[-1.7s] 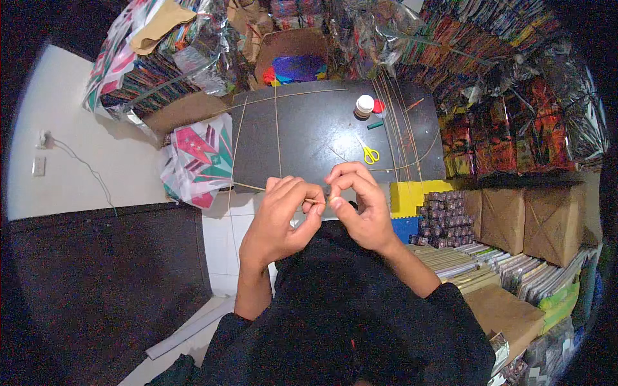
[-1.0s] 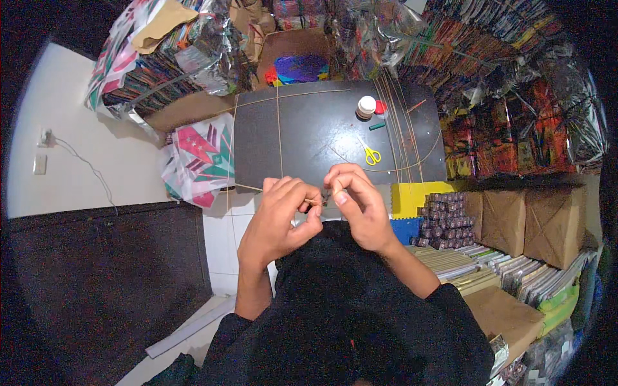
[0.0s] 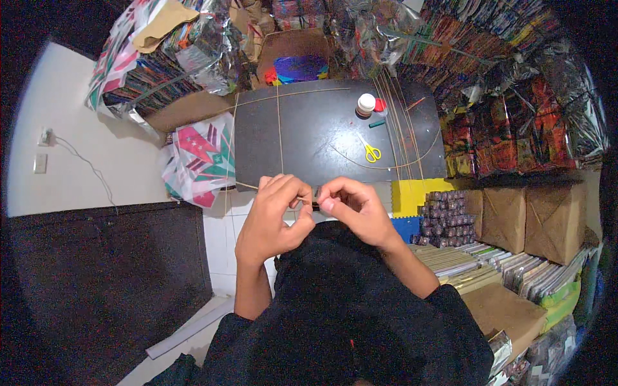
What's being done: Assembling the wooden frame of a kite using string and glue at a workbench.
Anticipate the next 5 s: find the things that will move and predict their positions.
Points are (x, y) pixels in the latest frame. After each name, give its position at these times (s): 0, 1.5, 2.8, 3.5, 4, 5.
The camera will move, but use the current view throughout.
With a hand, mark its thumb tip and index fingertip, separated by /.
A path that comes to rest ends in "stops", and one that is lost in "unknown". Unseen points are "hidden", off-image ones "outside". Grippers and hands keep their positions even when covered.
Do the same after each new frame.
crossed bamboo kite frame: (237, 182) (188, 162) (205, 194) (235, 161) (229, 158) (230, 155)
left hand: (309, 212)/(305, 202) (190, 186)/(191, 195) (247, 190)/(246, 193) (319, 206)/(318, 203) (324, 202)/(324, 198) (325, 199)/(321, 194)
right hand: (322, 203)/(321, 200) (400, 192)/(398, 193) (421, 200)/(430, 199) (362, 165)/(353, 185) (338, 200)/(338, 180) (330, 199)/(336, 183)

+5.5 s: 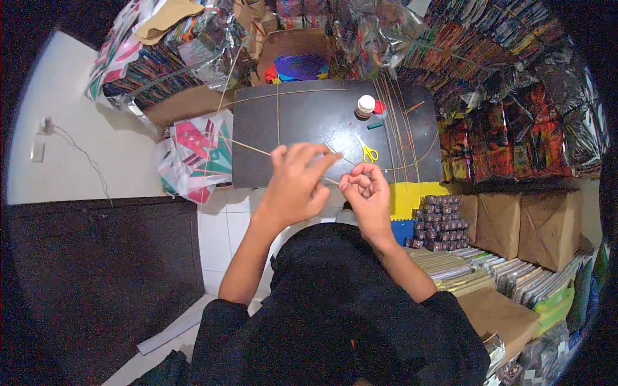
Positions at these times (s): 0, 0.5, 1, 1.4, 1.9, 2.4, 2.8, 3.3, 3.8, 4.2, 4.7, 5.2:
crossed bamboo kite frame: (226, 139) (239, 121) (250, 90) (277, 79) (286, 71) (308, 76) (318, 76) (331, 70) (339, 67) stops
left hand: (324, 180)/(333, 159) (250, 130)/(262, 124) (276, 122)/(282, 115) (298, 123)/(306, 115) (302, 119)/(310, 112) (316, 130)/(327, 121) (323, 131)/(333, 123) (331, 128)/(341, 118) (340, 128)/(350, 119) stops
right hand: (342, 183)/(354, 172) (346, 188)/(358, 177) (340, 194)/(347, 179) (331, 199)/(333, 196) (339, 205)/(339, 188) (339, 189)/(340, 179) (370, 195)/(373, 189) (348, 143)/(348, 136) (353, 98)/(357, 90) (352, 91)/(356, 84) (352, 92)/(356, 84) (346, 89)/(345, 85)

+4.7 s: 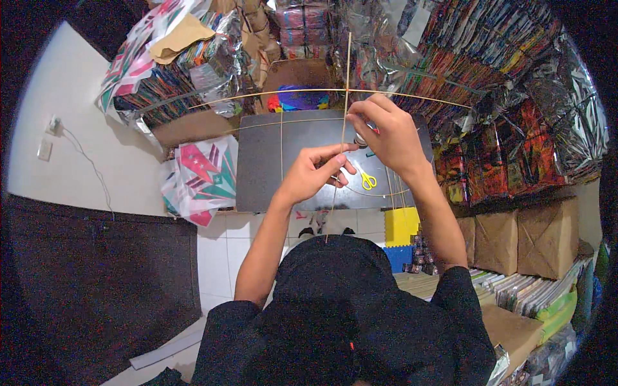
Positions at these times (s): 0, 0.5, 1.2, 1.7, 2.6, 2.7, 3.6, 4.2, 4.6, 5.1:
crossed bamboo kite frame: (347, 97) (344, 96) (325, 158) (327, 164) (307, 125) (306, 125) (305, 131) (318, 142) (330, 161) (331, 156)
left hand: (345, 156)/(354, 148) (343, 156)/(352, 148) (287, 139)/(295, 135) (283, 159)/(284, 160) (293, 138)/(297, 127) (294, 136)/(297, 125) (298, 139)/(296, 135) (289, 162)/(286, 154) (288, 201)/(296, 193) (292, 202)/(297, 185)
right hand: (353, 120)/(356, 113) (347, 117)/(346, 114) (332, 153)/(335, 143) (334, 160)/(334, 151) (316, 149)/(320, 144) (315, 148)/(321, 144) (315, 152)/(319, 146) (330, 162)/(334, 160) (348, 178)/(353, 177) (347, 177)/(351, 175)

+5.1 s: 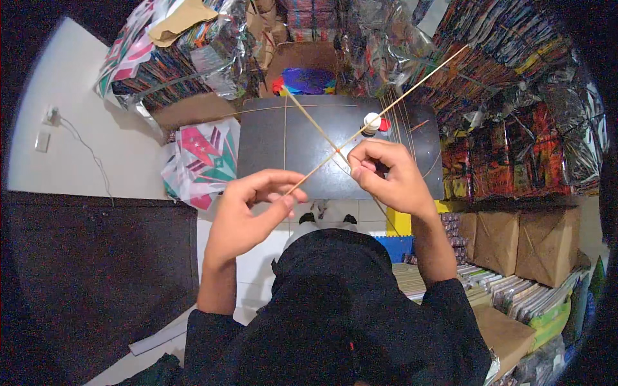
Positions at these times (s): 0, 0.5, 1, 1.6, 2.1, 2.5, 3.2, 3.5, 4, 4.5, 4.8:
crossed bamboo kite frame: (338, 151) (324, 150) (325, 143) (325, 136) (322, 135) (323, 130) (318, 134) (319, 134) (322, 136) (319, 138) (316, 137)
left hand: (294, 199)/(301, 180) (309, 168)/(310, 155) (318, 152)/(317, 148) (320, 145)/(318, 136) (318, 140)/(316, 136) (318, 141)/(317, 136) (315, 140)/(313, 138) (315, 143)/(313, 138) (312, 141)/(308, 135) (320, 139)/(317, 133) (316, 138)/(313, 133)
right hand: (354, 174)/(359, 171) (339, 174)/(343, 173) (338, 167)/(344, 165) (339, 159)/(345, 155) (335, 156)/(341, 152) (337, 151)/(343, 150) (333, 152)/(337, 148) (334, 152)/(339, 148) (337, 154)/(341, 148) (331, 156)/(337, 153) (328, 157)/(334, 154)

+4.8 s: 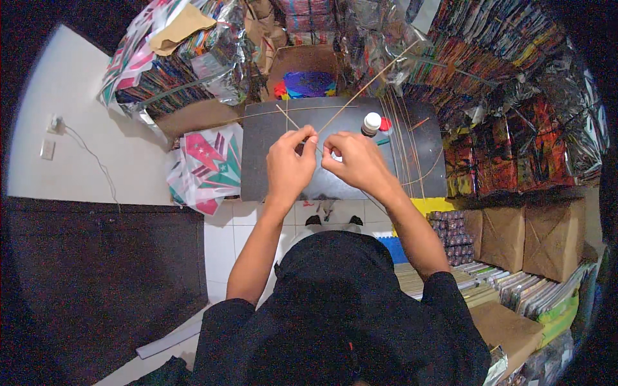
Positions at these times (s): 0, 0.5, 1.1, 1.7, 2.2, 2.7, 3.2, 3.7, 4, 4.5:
crossed bamboo kite frame: (315, 138) (316, 140) (315, 138) (316, 142) (319, 141) (312, 153) (311, 167) (308, 165) (307, 165) (305, 171)
left hand: (315, 138)/(312, 134) (310, 141)/(309, 136) (311, 142)/(311, 139) (313, 145)/(315, 149) (308, 145)/(315, 150) (303, 156)/(307, 165) (303, 171)/(305, 178) (305, 168)/(304, 174) (303, 169)/(304, 175) (296, 171)/(302, 181)
right hand: (327, 157)/(333, 154) (329, 156)/(334, 153) (328, 155)/(332, 151) (331, 158)/(334, 152) (334, 157)/(335, 152) (329, 168)/(330, 164) (326, 177)/(325, 171) (325, 178)/(324, 173) stops

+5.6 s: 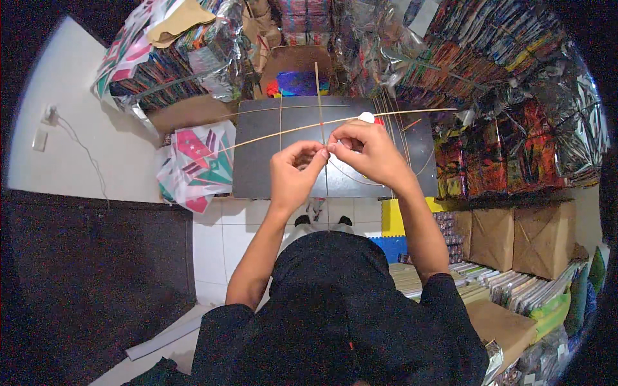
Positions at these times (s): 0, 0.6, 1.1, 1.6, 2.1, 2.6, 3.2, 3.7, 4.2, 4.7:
crossed bamboo kite frame: (322, 124) (318, 119) (320, 120) (317, 118) (312, 116) (318, 116) (316, 112) (297, 111) (275, 121) (248, 122)
left hand: (325, 152)/(324, 149) (323, 148)/(322, 146) (324, 149)/(323, 146) (322, 148)/(322, 144) (316, 145)/(316, 141) (321, 147)/(322, 143) (319, 142)/(321, 139) (302, 139)/(303, 135) (282, 148)/(283, 144) (255, 149)/(252, 145)
right hand: (334, 148)/(336, 144) (331, 145)/(335, 136) (329, 146)/(333, 136) (328, 147)/(332, 135) (328, 146)/(331, 133) (327, 144)/(330, 132) (326, 138)/(331, 130) (329, 141)/(331, 130) (340, 136)/(341, 127) (369, 130)/(373, 122)

